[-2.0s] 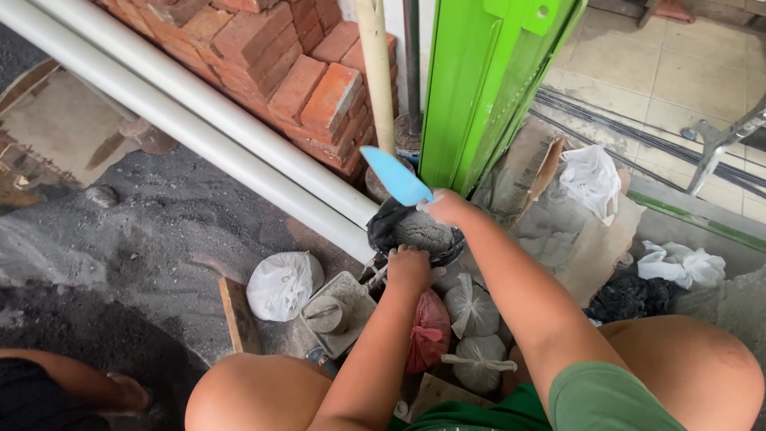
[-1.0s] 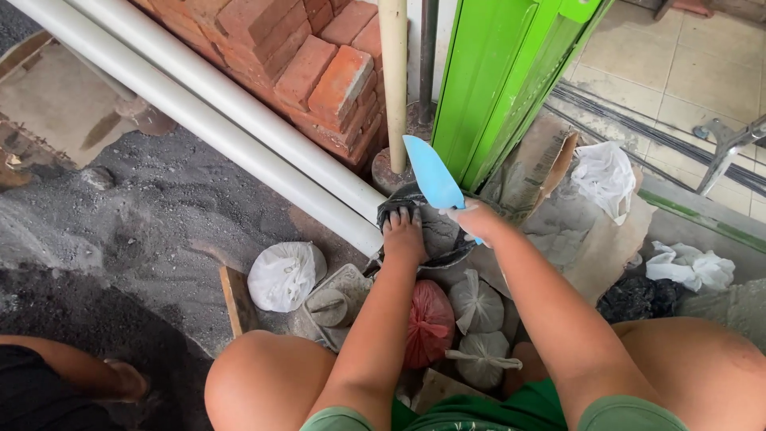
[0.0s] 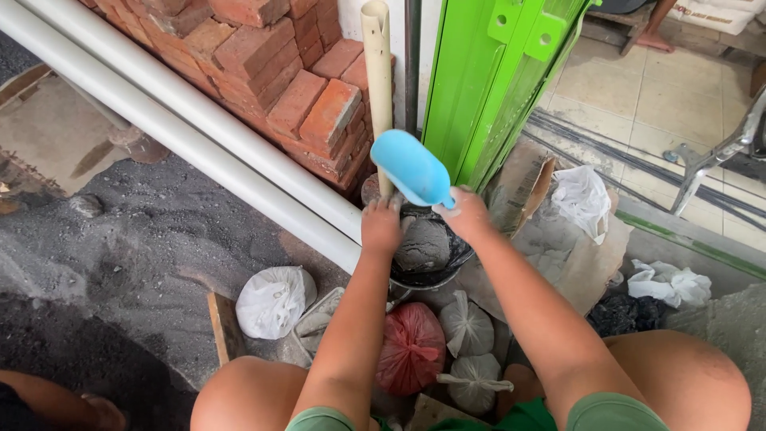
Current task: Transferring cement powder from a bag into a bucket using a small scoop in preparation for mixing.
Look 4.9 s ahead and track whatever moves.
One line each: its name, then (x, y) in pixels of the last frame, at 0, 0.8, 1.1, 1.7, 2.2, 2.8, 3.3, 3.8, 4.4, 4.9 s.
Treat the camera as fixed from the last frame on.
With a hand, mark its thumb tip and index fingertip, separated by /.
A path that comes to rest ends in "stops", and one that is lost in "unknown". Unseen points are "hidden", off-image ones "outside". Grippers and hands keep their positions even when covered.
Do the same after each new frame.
light blue plastic scoop: (413, 169) (418, 169) (419, 169) (412, 196) (455, 178) (571, 204) (576, 242) (548, 248) (557, 224) (547, 229)
left hand: (411, 219)/(396, 203) (394, 200)/(391, 206) (390, 191)/(383, 195) (408, 255)/(403, 221) (409, 245)/(408, 229) (360, 279)/(357, 265) (346, 283)/(340, 272) (349, 287)/(340, 276) (359, 269)/(347, 263) (366, 264)/(349, 258)
right hand: (437, 206)/(450, 210) (426, 197)/(439, 193) (427, 194)/(443, 191) (431, 221)/(435, 215) (456, 214)/(451, 218) (568, 236)/(572, 249) (599, 269)/(597, 274) (567, 264)/(571, 268) (581, 236)/(581, 242) (579, 243)/(575, 249)

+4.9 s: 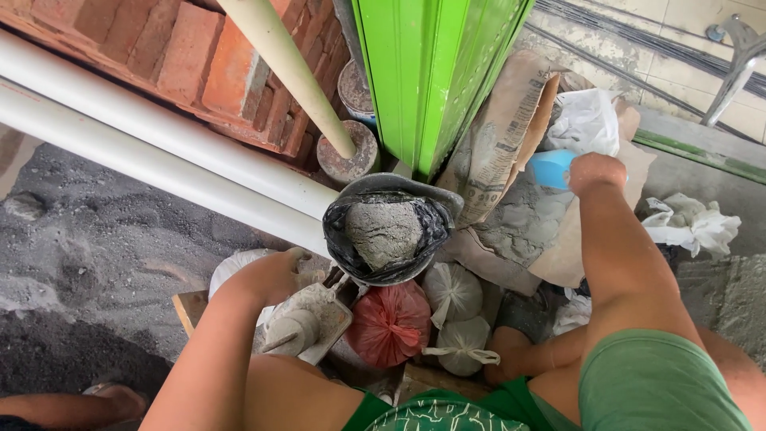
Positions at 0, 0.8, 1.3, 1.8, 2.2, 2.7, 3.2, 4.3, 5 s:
light blue plastic scoop: (552, 169) (515, 204) (520, 207) (520, 215) (554, 191) (527, 202) (513, 209) (572, 196) (433, 220)
left hand: (322, 276)/(306, 262) (309, 300)/(298, 280) (303, 321)/(288, 299) (296, 345)/(278, 321) (284, 347)/(268, 325) (291, 337)/(275, 317) (298, 332)/(282, 309) (336, 249)/(312, 239) (351, 237)/(318, 213)
right hand: (590, 185)/(586, 192) (529, 195)/(532, 189) (543, 205)/(538, 194) (544, 216)/(550, 211) (582, 199)/(587, 201) (552, 201)/(556, 199) (532, 213)/(538, 210) (608, 205)/(627, 181) (462, 216)/(484, 192)

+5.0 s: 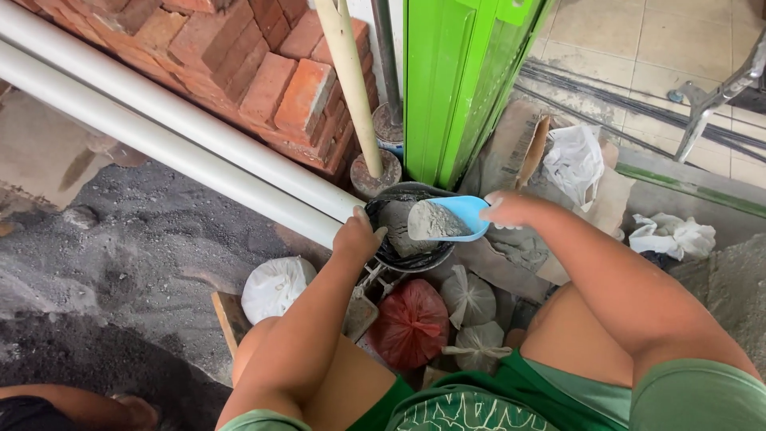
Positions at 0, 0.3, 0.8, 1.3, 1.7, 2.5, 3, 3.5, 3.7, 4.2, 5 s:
left hand: (383, 227)/(354, 210) (376, 227)/(374, 224) (386, 223)/(376, 212) (398, 234)/(390, 218) (389, 227)/(380, 212) (376, 229)/(382, 217) (383, 226)/(383, 216) (393, 238)/(406, 225) (387, 238)/(404, 217) stops
right hand: (476, 211)/(493, 197) (476, 204)/(488, 195) (474, 202)/(486, 191) (477, 201)/(486, 193) (475, 203)/(483, 196) (474, 199)/(483, 193) (469, 197)/(476, 194) stops

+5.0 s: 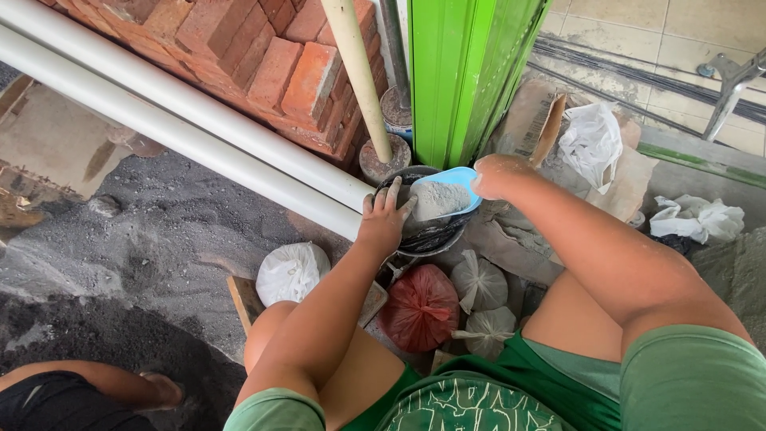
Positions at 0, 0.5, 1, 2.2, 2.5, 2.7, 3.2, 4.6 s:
left hand: (397, 227)/(413, 202) (401, 224)/(409, 212) (401, 230)/(417, 204) (396, 230)/(409, 206) (397, 228)/(409, 194) (399, 227)/(415, 199) (397, 226)/(411, 194) (399, 211)/(390, 181)
right hand: (474, 179)/(483, 172) (475, 176)/(484, 172) (474, 178)/(484, 173) (477, 176)/(485, 172) (477, 177)/(486, 173) (475, 177)/(483, 174) (476, 174)/(485, 175) (482, 177)/(495, 186)

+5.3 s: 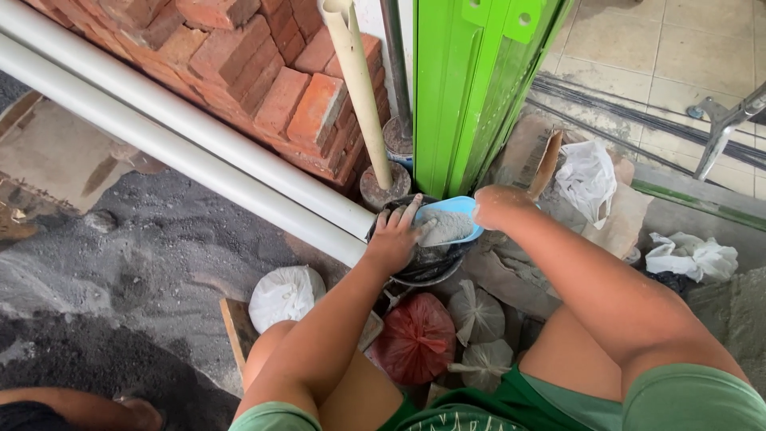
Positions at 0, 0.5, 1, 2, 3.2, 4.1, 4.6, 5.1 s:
left hand: (413, 243)/(428, 225) (402, 241)/(404, 235) (405, 254)/(405, 242) (406, 253)/(411, 223) (401, 257)/(402, 242) (413, 253)/(418, 235) (401, 254)/(404, 236) (402, 245)/(400, 243)
right hand: (483, 206)/(489, 225) (485, 205)/(489, 224) (483, 210)/(493, 221) (484, 207)/(493, 215) (485, 208)/(494, 216) (488, 208)/(497, 213) (498, 209)/(501, 210) (488, 213)/(493, 214)

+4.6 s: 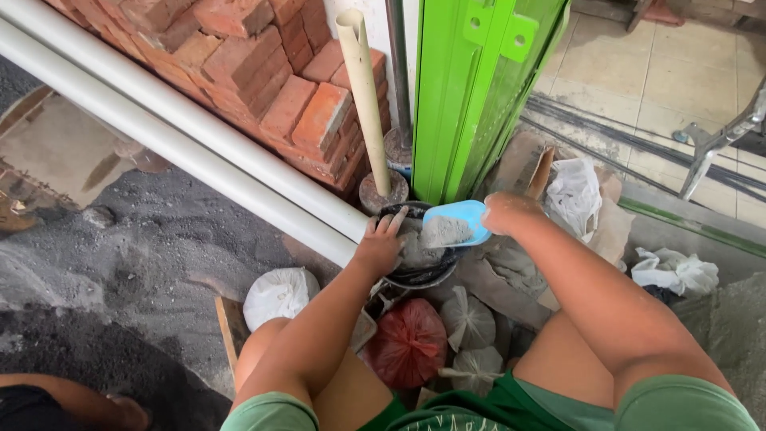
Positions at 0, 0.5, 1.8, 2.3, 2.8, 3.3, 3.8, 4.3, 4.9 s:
light blue plastic scoop: (457, 225) (450, 235) (432, 246) (443, 230) (445, 234) (440, 231) (445, 230) (444, 232) (437, 239)
left hand: (397, 258)/(401, 241) (398, 250)/(396, 247) (378, 245)/(367, 238) (376, 245)/(365, 236) (384, 247)/(363, 236) (380, 245)/(358, 233) stops
right hand: (492, 216)/(495, 218) (482, 220)/(487, 222) (459, 231)/(469, 242) (476, 220)/(484, 230) (475, 224)/(482, 226) (470, 218)/(481, 225) (477, 217)/(484, 227) (474, 219)/(480, 220) (462, 223)/(471, 225)

